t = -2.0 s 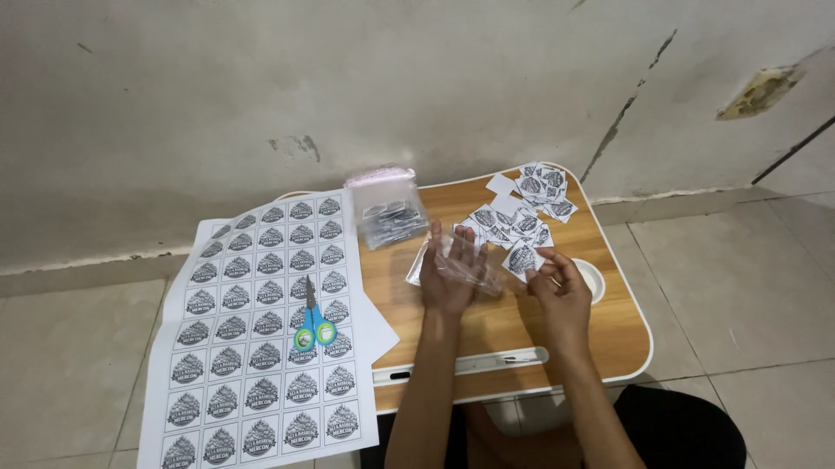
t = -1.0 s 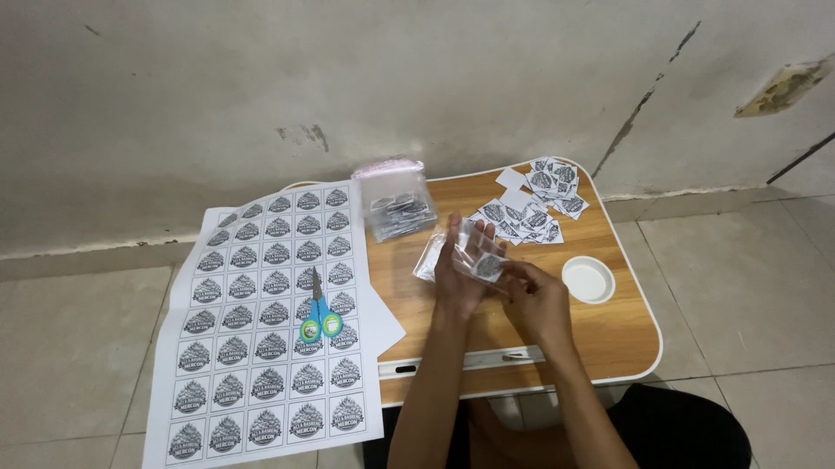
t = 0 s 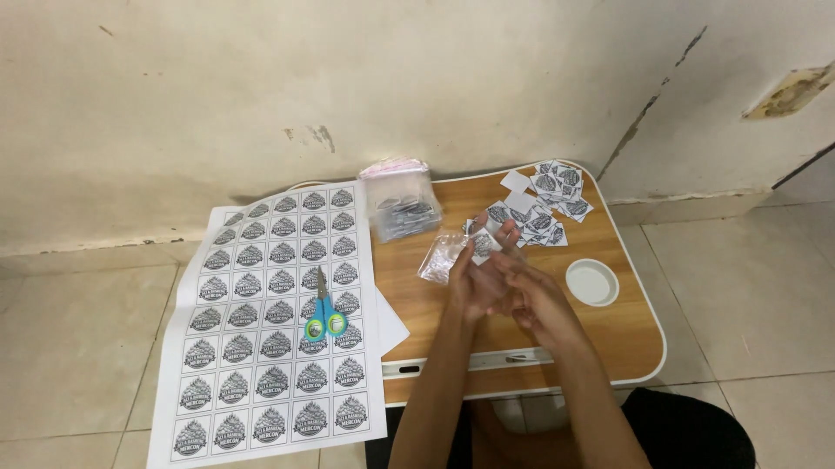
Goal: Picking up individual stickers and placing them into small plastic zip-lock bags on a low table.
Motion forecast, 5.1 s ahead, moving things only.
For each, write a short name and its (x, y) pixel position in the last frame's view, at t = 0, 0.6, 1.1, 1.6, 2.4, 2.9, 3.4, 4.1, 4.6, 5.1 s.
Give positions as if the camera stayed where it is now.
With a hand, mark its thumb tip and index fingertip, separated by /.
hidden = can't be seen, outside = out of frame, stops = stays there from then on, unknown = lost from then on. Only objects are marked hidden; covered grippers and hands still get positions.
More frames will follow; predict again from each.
clear plastic bag: (492, 263) (493, 258) (500, 254) (505, 247) (540, 234) (539, 216) (546, 218) (486, 200) (380, 150) (389, 177)
square printed sticker: (483, 245) (484, 241) (487, 236) (489, 233) (536, 257) (529, 243) (535, 249) (496, 225) (391, 173) (395, 194)
left hand: (464, 233)/(493, 217) (470, 237)/(490, 218) (472, 227)/(514, 234) (479, 234)/(515, 238) (526, 250)/(532, 238) (516, 248)/(515, 246) (501, 240)/(504, 241) (481, 224)/(480, 230) (379, 178)/(371, 176) (374, 188)/(345, 185)
right hand: (508, 272)/(498, 255) (505, 259)/(499, 254) (513, 249)/(507, 253) (524, 262)/(523, 243) (583, 237)/(571, 236) (555, 244)/(559, 233) (541, 254)/(543, 259) (553, 258)/(547, 260) (542, 266)/(536, 267) (540, 267)/(535, 268)

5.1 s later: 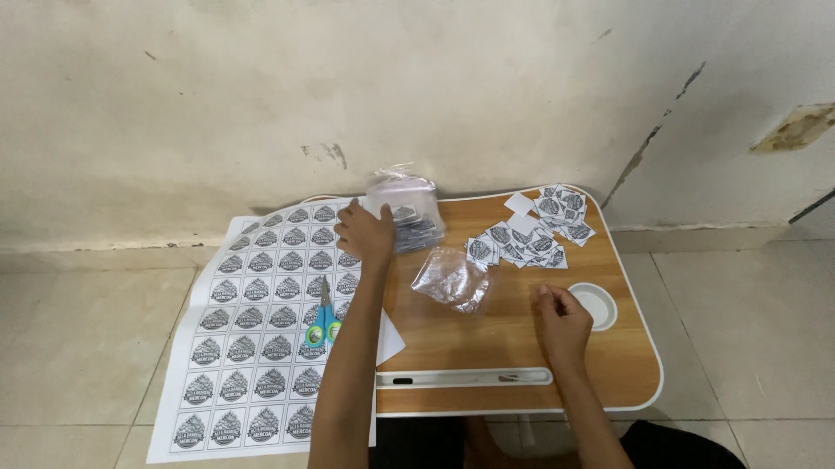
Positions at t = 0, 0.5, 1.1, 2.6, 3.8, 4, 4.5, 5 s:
clear plastic bag: (451, 279) (451, 279) (469, 276) (543, 261) (538, 272) stops
left hand: (384, 207)/(356, 203) (442, 242)/(436, 238) (486, 300)/(475, 277) (518, 287)/(522, 276) (544, 305)/(552, 280) (527, 284)/(537, 281) (548, 292)/(546, 286) (547, 293)/(533, 288)
right hand: (543, 292)/(537, 292) (545, 292)/(539, 291) (545, 291)/(539, 290) (544, 288)/(525, 286) (555, 288)/(547, 279) stops

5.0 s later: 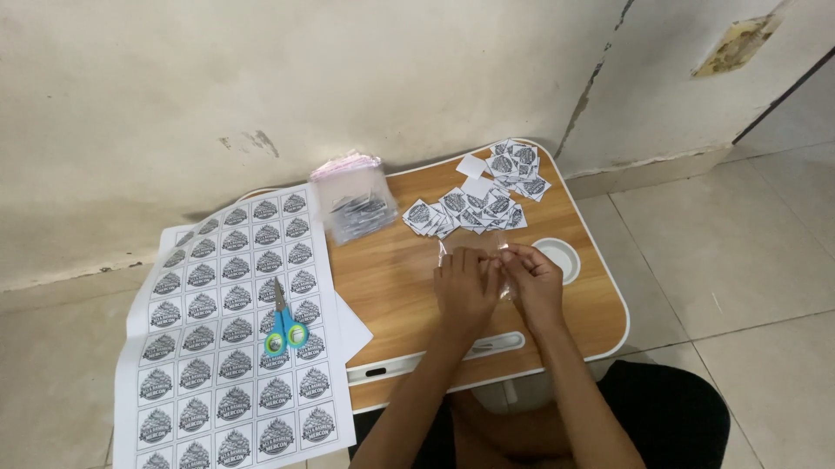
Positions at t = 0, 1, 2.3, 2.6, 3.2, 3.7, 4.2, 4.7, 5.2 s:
clear plastic bag: (470, 258) (476, 255) (503, 249) (495, 250) (469, 272) (451, 264) stops
square printed sticker: hidden hidden hidden hidden hidden hidden (488, 206) (504, 248) (474, 272)
left hand: (501, 263)/(487, 261) (489, 258)/(484, 260) (525, 288)/(515, 288) (500, 267)/(442, 223) (441, 244)/(436, 216) (422, 237)/(419, 214) stops
right hand: (505, 256)/(505, 246) (511, 264)/(492, 260) (556, 250)/(518, 222) (571, 247)/(524, 220) (514, 258)/(475, 260) (510, 214)/(509, 208) (495, 207)/(499, 204) (518, 258)/(519, 248) (490, 290)/(481, 277)

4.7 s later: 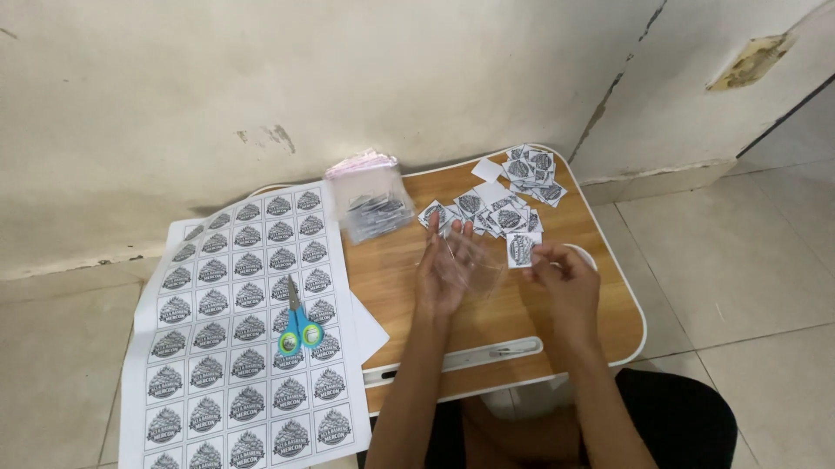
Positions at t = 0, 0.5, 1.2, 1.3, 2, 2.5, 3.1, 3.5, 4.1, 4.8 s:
clear plastic bag: (467, 264) (467, 263) (478, 266) (477, 267) (485, 274) (491, 272) (500, 275) (495, 272) (477, 271) (531, 269)
square printed sticker: (522, 250) (488, 273) (477, 267) (477, 267) (474, 262) (480, 262) (482, 263) (479, 257) (459, 252) (507, 266)
left hand: (433, 234)/(433, 214) (434, 234)/(436, 215) (437, 234)/(441, 213) (437, 234)/(440, 212) (453, 240)/(460, 214) (470, 242)/(479, 216) (470, 248)/(478, 218) (469, 245)/(480, 217) (439, 240)/(455, 218) (471, 244)/(497, 236)
right hand: (536, 260)/(537, 251) (505, 292)/(495, 279) (527, 283)/(504, 286) (529, 284)/(501, 286) (536, 276)/(501, 275) (529, 269)/(499, 267) (550, 282)/(514, 274) (537, 275)/(511, 259) (506, 317)/(518, 277) (572, 282)/(564, 285)

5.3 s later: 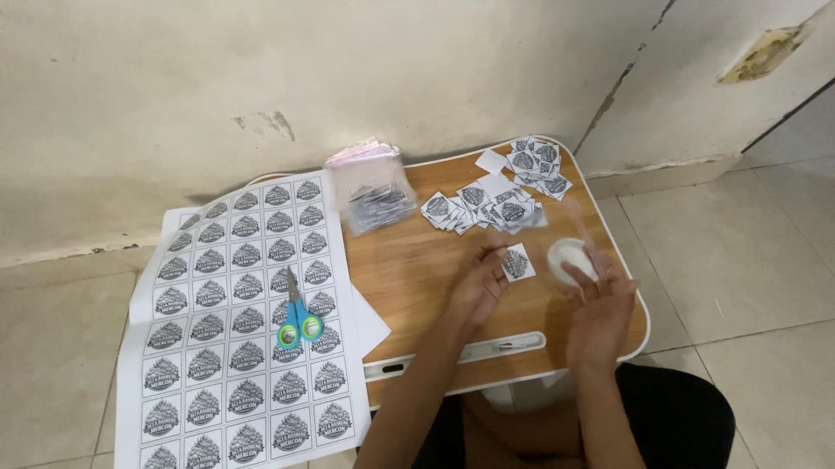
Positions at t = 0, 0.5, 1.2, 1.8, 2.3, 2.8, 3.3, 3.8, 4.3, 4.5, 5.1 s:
clear plastic bag: (545, 254) (562, 253) (528, 234) (327, 150) (361, 172) (382, 175) stops
square printed sticker: (515, 263) (530, 270) (525, 263) (340, 183) (363, 189) hidden hidden hidden (381, 190) stops
bunch of cut stickers: (449, 210) (449, 210) (449, 210) (449, 210) (449, 210) (449, 210) (449, 210) (449, 210) (449, 210) (461, 207) (485, 252)
left hand: (503, 253)/(502, 245) (511, 249)/(508, 250) (519, 255)/(516, 262) (332, 176)/(330, 183) (354, 180)/(354, 208) (389, 170)/(353, 152) (403, 186)/(365, 163) (415, 193)/(371, 164) (472, 209)/(456, 177) (489, 227)/(478, 195) (484, 269)/(475, 237)
right hand: (636, 279)/(603, 261) (558, 277)/(561, 272) (570, 277)/(573, 263) (559, 283)/(560, 270) (562, 284)/(559, 272) (561, 284)/(557, 273) (561, 283)/(557, 271) (559, 282)/(555, 270) (562, 280)/(557, 269) (562, 278)/(557, 267) (554, 279)/(546, 267)

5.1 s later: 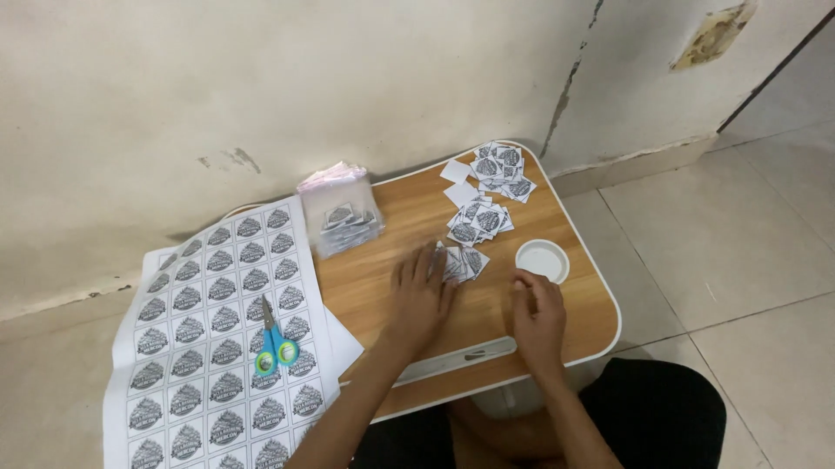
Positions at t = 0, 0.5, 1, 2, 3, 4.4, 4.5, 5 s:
bunch of cut stickers: (457, 263) (456, 262) (444, 263) (443, 267) (449, 274) (437, 284) stops
blue and green scissors: (273, 340) (273, 340) (273, 340) (273, 340) (273, 340) (301, 329) (299, 330) (328, 342)
left hand: (457, 280)/(445, 250) (458, 303)/(449, 263) (464, 308)/(457, 272) (471, 318)/(465, 286) (455, 302)/(449, 283) (324, 350)/(315, 332) (323, 345)/(317, 328) (360, 374)/(361, 361)
right hand: (519, 285)/(512, 273) (465, 298)/(471, 268) (473, 294)/(479, 262) (487, 288)/(492, 259) (494, 287)/(492, 262) (463, 318)/(455, 295) (426, 338)/(419, 320) (349, 333)/(341, 347)

